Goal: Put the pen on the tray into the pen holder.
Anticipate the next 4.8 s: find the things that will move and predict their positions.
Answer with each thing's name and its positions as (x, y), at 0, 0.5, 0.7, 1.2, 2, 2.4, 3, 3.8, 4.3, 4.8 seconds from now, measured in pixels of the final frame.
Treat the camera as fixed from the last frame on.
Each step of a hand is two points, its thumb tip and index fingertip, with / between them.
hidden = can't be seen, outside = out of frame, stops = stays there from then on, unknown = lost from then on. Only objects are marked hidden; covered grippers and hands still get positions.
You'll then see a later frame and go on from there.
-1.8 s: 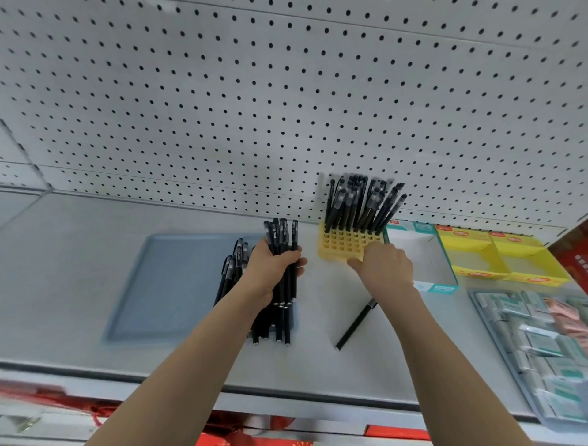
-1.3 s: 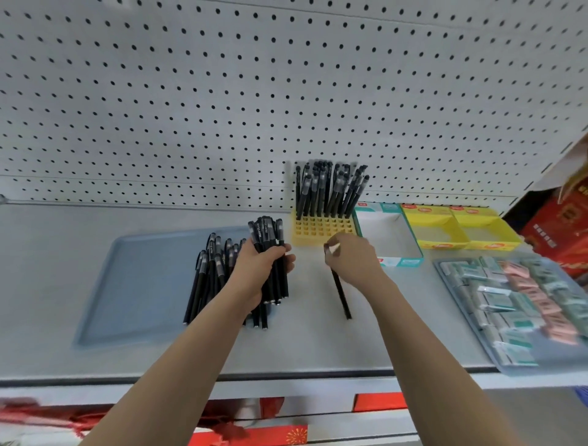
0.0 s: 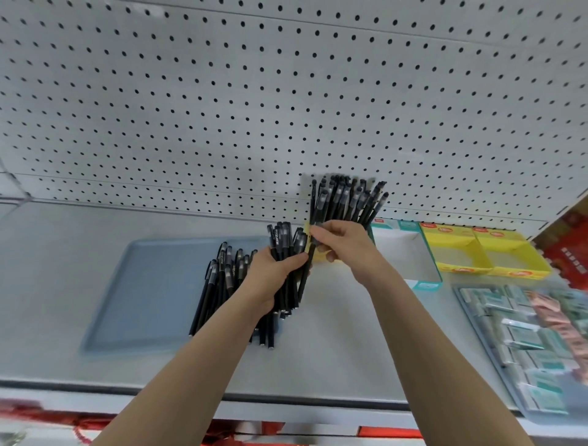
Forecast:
bunch of black pens: (286, 267) (278, 262) (278, 261) (287, 260) (279, 264) (285, 260) (291, 275) (288, 269) (305, 278) (295, 272)
black pen: (307, 265) (343, 209) (340, 208) hidden hidden hidden hidden hidden hidden hidden
black pen: hidden hidden hidden (302, 257) (348, 209) (348, 211) hidden hidden hidden hidden
black pen: hidden hidden hidden hidden hidden hidden (373, 227) (354, 216) hidden hidden
black pen: hidden hidden hidden hidden hidden hidden hidden hidden (318, 272) (382, 211)
left hand: (306, 257)/(304, 256) (293, 258)/(293, 252) (293, 254)/(296, 251) (307, 247)/(305, 248) (291, 252)/(291, 249) (303, 246)/(295, 243) (303, 255)/(303, 257) (307, 255)/(298, 250) (326, 263)/(321, 258) (310, 255)/(310, 256)
right hand: (312, 229)/(311, 236) (354, 193)/(351, 202) (346, 192)/(346, 203) (305, 226)/(309, 236) (354, 193)/(355, 200) (350, 200)/(359, 204) (385, 206)/(385, 214) (356, 205)/(359, 214) (322, 240)/(320, 247) (392, 201)/(389, 206)

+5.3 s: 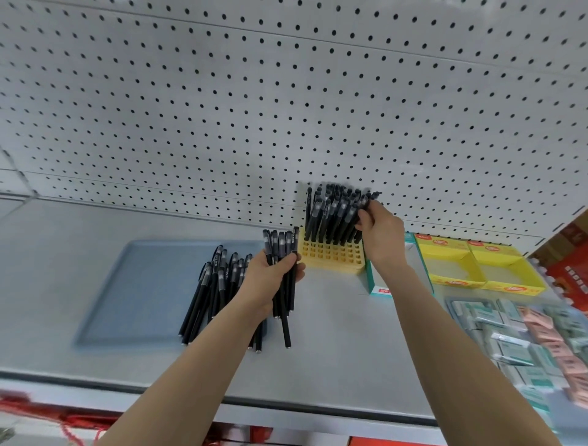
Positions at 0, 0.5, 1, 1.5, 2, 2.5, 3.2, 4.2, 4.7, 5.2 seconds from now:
bunch of black pens: (282, 274) (292, 272) (287, 277) (282, 276) (295, 274) (290, 281) (281, 278) (255, 288) (243, 280) (252, 271)
black pen: hidden hidden (378, 230) (366, 220) hidden hidden hidden hidden hidden hidden
black pen: hidden hidden hidden hidden hidden (377, 240) (369, 226) hidden hidden hidden
black pen: hidden hidden hidden hidden hidden hidden hidden (331, 239) (313, 224) hidden
left hand: (295, 256)/(296, 256) (306, 255)/(306, 253) (300, 256)/(302, 252) (295, 260)/(293, 260) (310, 257)/(315, 256) (308, 256)/(309, 253) (289, 252)/(293, 251) (267, 262)/(274, 260) (253, 262)/(259, 253) (255, 249)/(260, 243)
right hand: (364, 210)/(361, 218) (331, 229)/(331, 241) (394, 214)/(386, 220) (376, 207)/(374, 216) (356, 227)/(358, 234) (398, 220)/(390, 224) (379, 215)/(377, 215) (345, 219)/(339, 217) (323, 211)/(320, 222) (301, 229)/(308, 246)

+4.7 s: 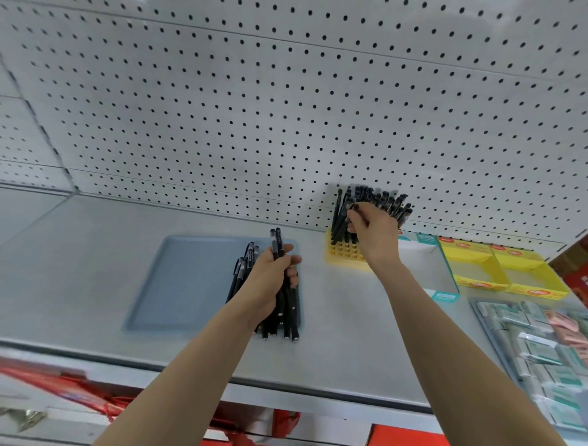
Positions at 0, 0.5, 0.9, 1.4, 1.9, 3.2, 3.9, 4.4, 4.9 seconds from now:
bunch of black pens: (279, 274) (289, 265) (303, 268) (285, 268) (281, 258) hidden hidden hidden hidden
black pen: hidden hidden (316, 265) (354, 225) (348, 225) hidden hidden hidden hidden
black pen: hidden hidden hidden hidden hidden (302, 257) (373, 250) (374, 226) (364, 223)
left hand: (289, 257)/(294, 249) (292, 245)/(296, 240) (314, 244)/(320, 239) (289, 246)/(295, 236) (285, 235)/(296, 232) (306, 244)/(321, 242) (341, 259)/(344, 248) (330, 266)/(336, 248) (330, 265)/(336, 246)
right hand: (353, 211)/(351, 221) (334, 227)/(339, 244) (313, 268)/(312, 263) (354, 227)/(355, 233) (346, 235)/(348, 239) (356, 228)/(356, 228) (391, 217)/(388, 216) (384, 202)/(380, 201) (373, 208)/(371, 203)

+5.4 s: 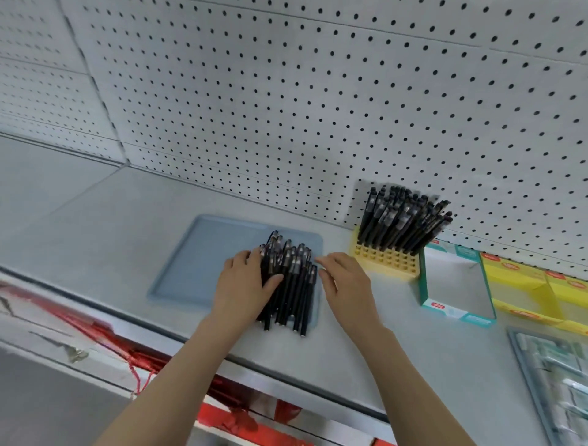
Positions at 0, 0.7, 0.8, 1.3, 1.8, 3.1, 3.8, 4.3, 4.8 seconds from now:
bunch of black pens: (270, 276) (255, 244) (248, 223) (234, 232) (300, 238) (354, 261) (340, 256) (343, 256) (356, 266)
black pen: hidden hidden hidden hidden hidden (370, 260) (425, 231) (418, 233) hidden
left hand: (278, 273)/(257, 248) (249, 251)/(248, 242) (250, 233)/(244, 229) (243, 240)/(242, 235) (314, 239)/(313, 245) (370, 258)/(372, 255) (353, 250)/(352, 251) (356, 255)/(358, 254) (370, 264)/(370, 265)
right hand: (324, 270)/(318, 259) (301, 273)/(297, 265) (302, 268)/(299, 262) (292, 249)/(288, 241) (359, 225)/(356, 227) (381, 240)/(379, 243) (439, 217)/(440, 216) (430, 223)/(429, 223) (394, 237)/(389, 245)

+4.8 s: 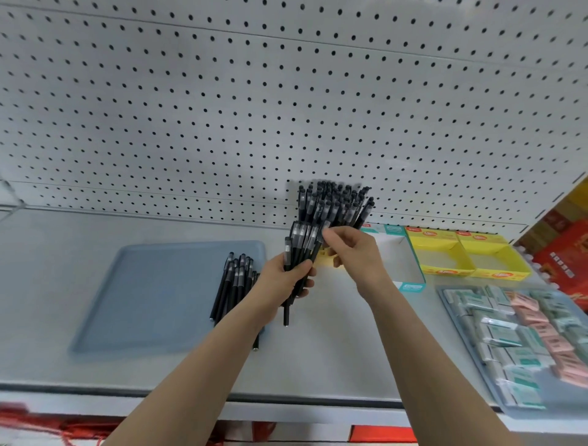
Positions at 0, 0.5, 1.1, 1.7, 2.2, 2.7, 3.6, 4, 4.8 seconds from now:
bunch of black pens: (298, 265) (280, 269) (276, 264) (286, 272) (282, 270) (288, 261) (258, 271) (255, 271) (271, 258)
black pen: (315, 253) (365, 219) (352, 225) hidden hidden hidden hidden hidden hidden
black pen: hidden hidden hidden (315, 269) (374, 224) (360, 226) hidden hidden hidden
black pen: hidden hidden hidden hidden hidden hidden (323, 236) (310, 226) hidden
left hand: (310, 260)/(311, 261) (288, 259)/(289, 260) (286, 258)/(288, 257) (297, 264)/(303, 260) (289, 258)/(295, 259) (296, 251)/(300, 248) (266, 259)/(276, 257) (259, 262)/(263, 255) (280, 255)/(285, 252)
right hand: (326, 230)/(323, 238) (380, 208)/(378, 206) (361, 216)/(365, 214) (324, 246)/(319, 252) (383, 216)/(380, 210) (366, 216)/(364, 220) (334, 216)/(334, 223) (316, 215)/(318, 221) (288, 229)/(287, 235)

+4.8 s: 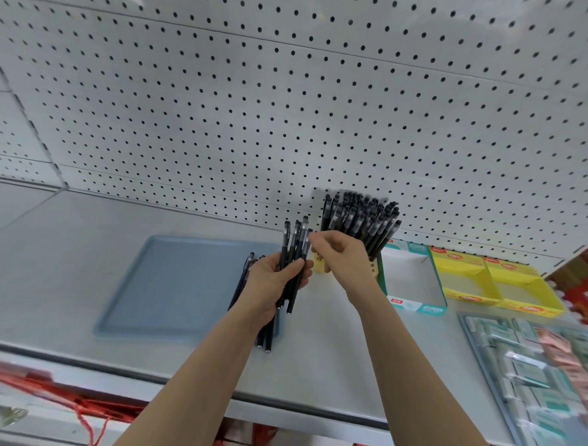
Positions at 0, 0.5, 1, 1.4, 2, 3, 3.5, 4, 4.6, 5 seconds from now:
bunch of black pens: (291, 263) (286, 264) (288, 262) (297, 265) (295, 267) (306, 267) hidden hidden hidden hidden
black pen: (300, 269) (356, 237) (336, 235) hidden hidden hidden hidden hidden hidden hidden
black pen: hidden hidden hidden hidden hidden (316, 267) (369, 249) (361, 237) hidden hidden
black pen: hidden hidden hidden hidden hidden hidden (302, 269) (304, 271) (322, 265) (385, 244)
left hand: (301, 261)/(306, 258) (294, 262)/(300, 255) (290, 262)/(298, 255) (301, 266)/(307, 258) (300, 263)/(308, 256) (313, 265)/(322, 260) (303, 262)/(315, 258) (305, 266)/(316, 256) (321, 270)/(331, 263) (324, 272)/(333, 261)
right hand: (311, 236)/(310, 242) (372, 221)/(374, 219) (344, 222)/(346, 219) (329, 229)/(328, 234) (376, 221)/(377, 218) (327, 243)/(327, 245) (382, 235)/(383, 235) (368, 224)/(370, 222) (331, 246)/(333, 250) (399, 224)/(396, 232)

